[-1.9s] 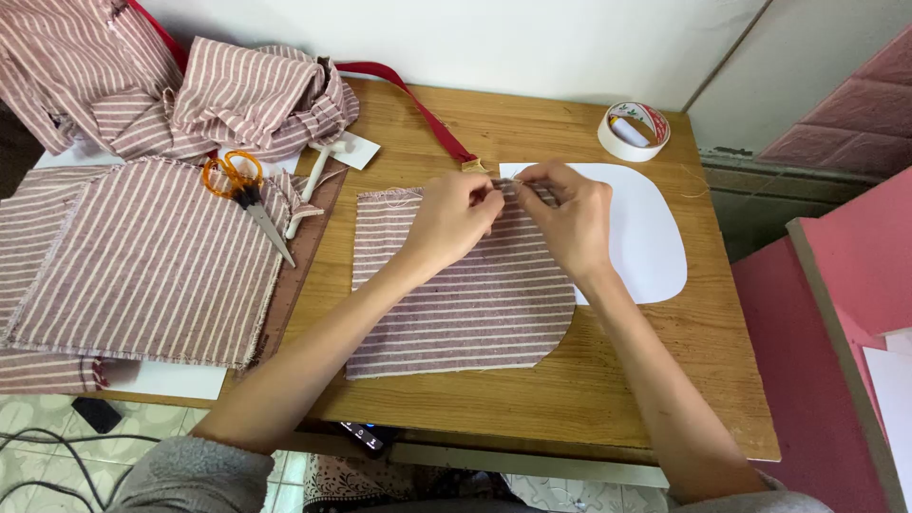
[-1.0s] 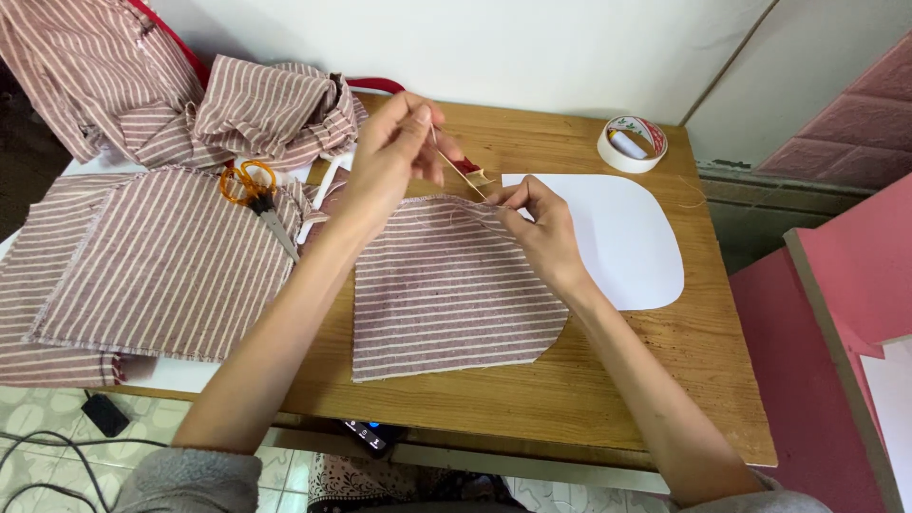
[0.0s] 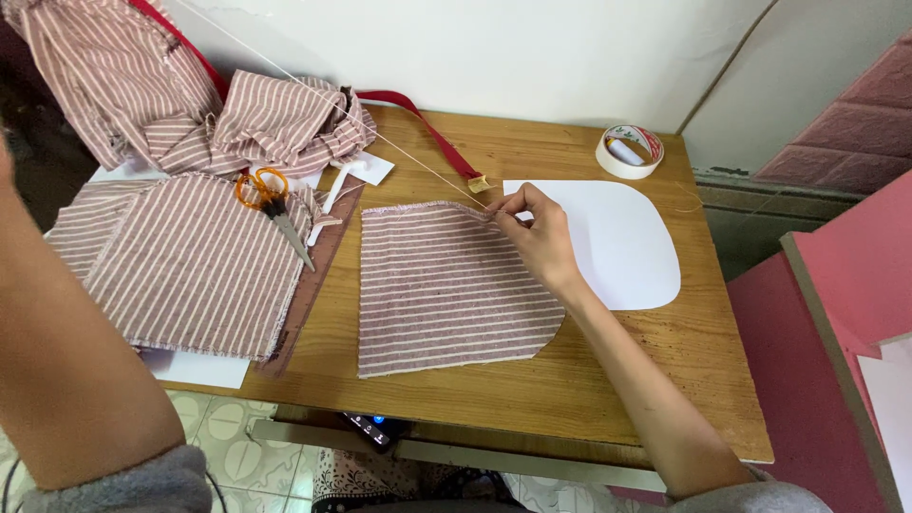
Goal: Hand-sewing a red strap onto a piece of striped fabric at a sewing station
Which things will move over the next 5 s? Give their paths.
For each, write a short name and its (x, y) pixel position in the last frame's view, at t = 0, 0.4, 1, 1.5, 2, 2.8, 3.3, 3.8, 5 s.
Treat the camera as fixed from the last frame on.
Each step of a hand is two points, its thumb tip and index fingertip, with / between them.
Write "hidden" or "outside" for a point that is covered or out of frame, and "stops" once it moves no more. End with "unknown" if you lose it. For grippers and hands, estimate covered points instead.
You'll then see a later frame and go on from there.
sewing needle with white thread: (441, 189) (457, 220) (499, 206) (491, 208) (486, 201) (477, 190) (389, 122) hidden (505, 199)
right hand: (498, 216)/(502, 217) (512, 205)/(513, 200) (510, 208)/(513, 202) (497, 218)/(497, 208) (495, 219)/(493, 210) (501, 219)/(506, 216) (514, 208)/(522, 214) (506, 212)/(514, 211) (509, 207)/(509, 194)

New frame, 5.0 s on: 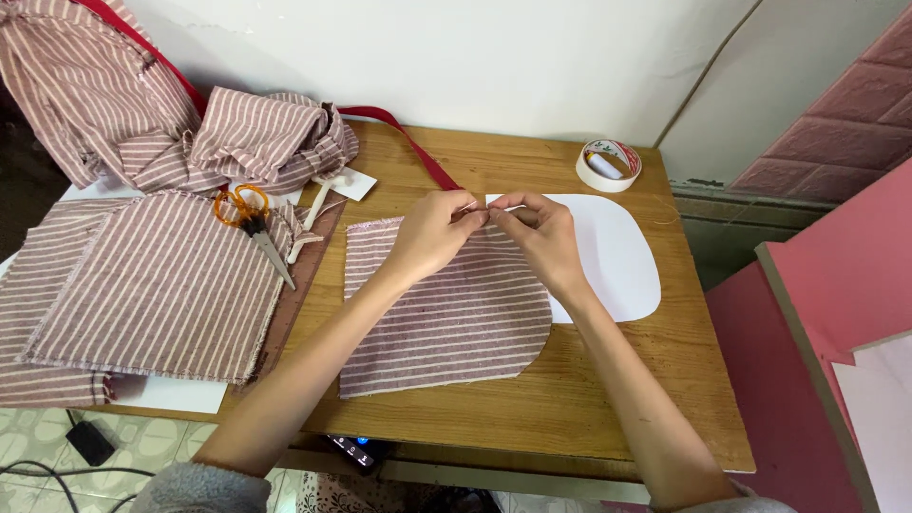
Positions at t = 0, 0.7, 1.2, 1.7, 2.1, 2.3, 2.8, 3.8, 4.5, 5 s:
sewing needle with white thread: (486, 209) (467, 239) (472, 240) (483, 222) (492, 209) (494, 211) (490, 211) hidden (456, 199) (360, 153)
left hand: (486, 220)/(487, 216) (474, 225)/(476, 236) (484, 225)/(484, 231) (474, 203)/(481, 214) (477, 219)/(485, 209) (483, 216)/(493, 216) (479, 221)/(488, 219) (478, 218)/(477, 232) (428, 154)/(442, 160) (219, 64)/(240, 62)
right hand: (490, 217)/(489, 205) (487, 232)/(488, 228) (494, 212)/(483, 217) (496, 221)/(494, 215) (504, 209)/(506, 200) (507, 206)/(508, 198) (506, 209)/(509, 201) (483, 224)/(480, 214) (482, 226)/(482, 221) (504, 216)/(510, 221)

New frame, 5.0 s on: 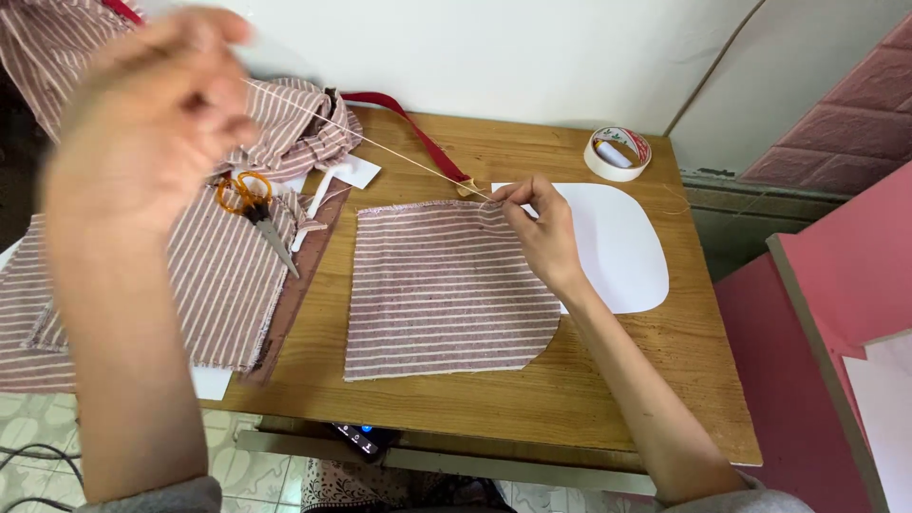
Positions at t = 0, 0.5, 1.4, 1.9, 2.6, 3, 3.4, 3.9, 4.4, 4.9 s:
sewing needle with white thread: (363, 138) (267, 122) (491, 207) (490, 206) (487, 206) (488, 207) (489, 207) (491, 204) (492, 201) (485, 211)
left hand: (218, 44)/(240, 41) (17, 3)/outside (481, 215)/(496, 227) (482, 219)/(498, 227) (478, 215)/(493, 220) (481, 217)/(492, 224) (482, 219)/(494, 227) (501, 202)/(498, 199) (488, 207)/(489, 213) (489, 211)/(492, 209)
right hand: (510, 205)/(517, 211) (497, 212)/(500, 213) (505, 199)/(504, 193) (505, 197)/(504, 194) (498, 207)/(498, 196) (508, 205)/(505, 201) (505, 206)/(500, 196) (507, 207)/(502, 194) (503, 211)/(499, 189) (501, 207)/(501, 197)

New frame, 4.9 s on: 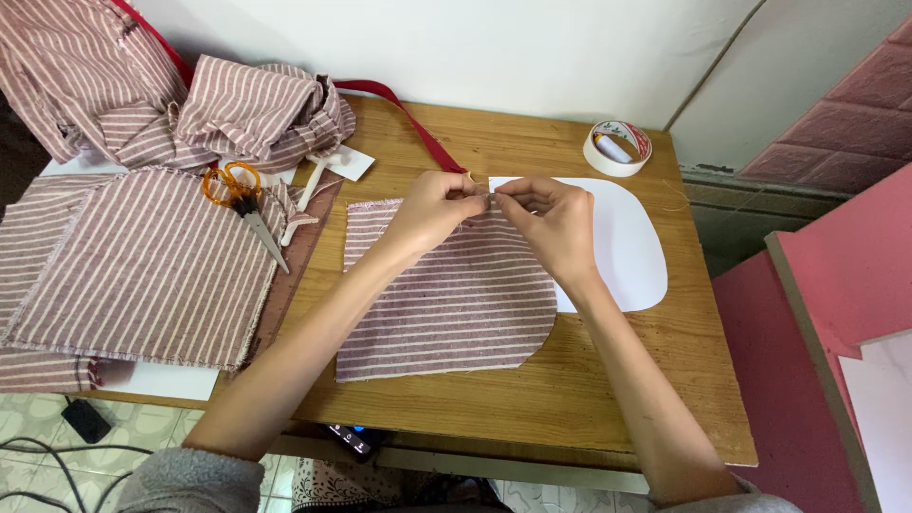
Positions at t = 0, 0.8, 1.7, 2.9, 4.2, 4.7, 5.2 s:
left hand: (486, 204)/(489, 202) (493, 213)/(486, 217) (496, 211)/(481, 216) (489, 209)/(489, 207) (487, 211)/(484, 211) (486, 211)/(484, 210) (488, 209)/(476, 222)
right hand: (499, 200)/(499, 189) (496, 212)/(495, 204) (499, 190)/(485, 197) (522, 191)/(520, 183) (517, 192)/(520, 184) (514, 196)/(514, 187) (506, 198)/(503, 187)

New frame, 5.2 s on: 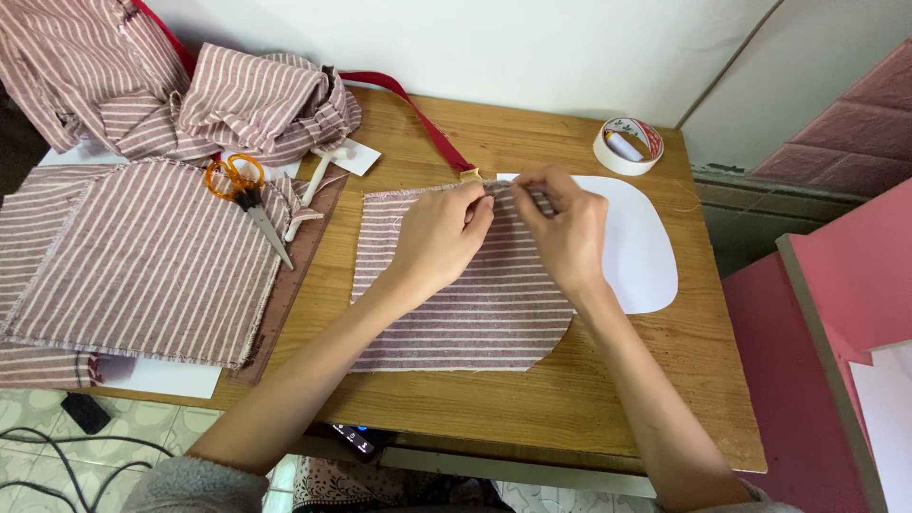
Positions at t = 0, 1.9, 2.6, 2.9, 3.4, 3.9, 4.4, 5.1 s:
sewing needle with white thread: hidden (394, 148) (493, 190) (481, 187) (475, 201) (470, 215) (464, 228) (463, 207)
left hand: (495, 207)/(482, 220) outside (485, 202)/(489, 203) (474, 194)/(476, 179) (503, 201)/(509, 195) (501, 205)/(495, 207) (493, 199)/(466, 207) (501, 217)/(490, 215)
right hand: (514, 196)/(511, 185) (504, 195)/(509, 199) (507, 190)/(506, 181) (509, 191)/(507, 176) (509, 190)/(505, 180) (503, 205)/(504, 196) (500, 213)/(499, 208) (496, 199)/(487, 201)

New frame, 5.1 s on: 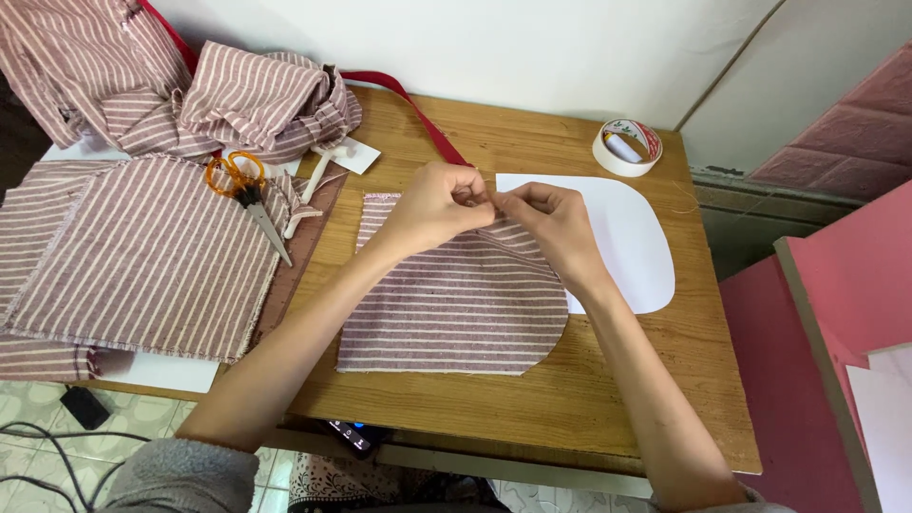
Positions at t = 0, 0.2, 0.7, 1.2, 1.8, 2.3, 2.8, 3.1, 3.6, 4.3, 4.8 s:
sewing needle with white thread: (464, 206) (463, 200) (463, 185) (492, 187) (499, 193) (492, 198) (493, 201) (489, 194) (489, 192) (474, 195) (446, 147)
left hand: (501, 217)/(490, 215) (495, 214)/(486, 210) (446, 174)/(456, 151) (482, 198)/(490, 190) (493, 199)/(495, 197) (489, 206)/(488, 205) (492, 197)/(475, 190) (482, 199)/(477, 176) (485, 199)/(483, 180) (478, 182)/(483, 184) (389, 45)/(397, 63)
right hand: (497, 199)/(488, 201) (500, 204)/(493, 204) (514, 197)/(516, 192) (518, 193)/(520, 184) (515, 197)/(516, 187) (494, 210)/(493, 199) (486, 207)/(485, 197) (502, 193)/(504, 179) (499, 196)/(499, 185) (475, 208)/(473, 205) (500, 205)/(506, 209)

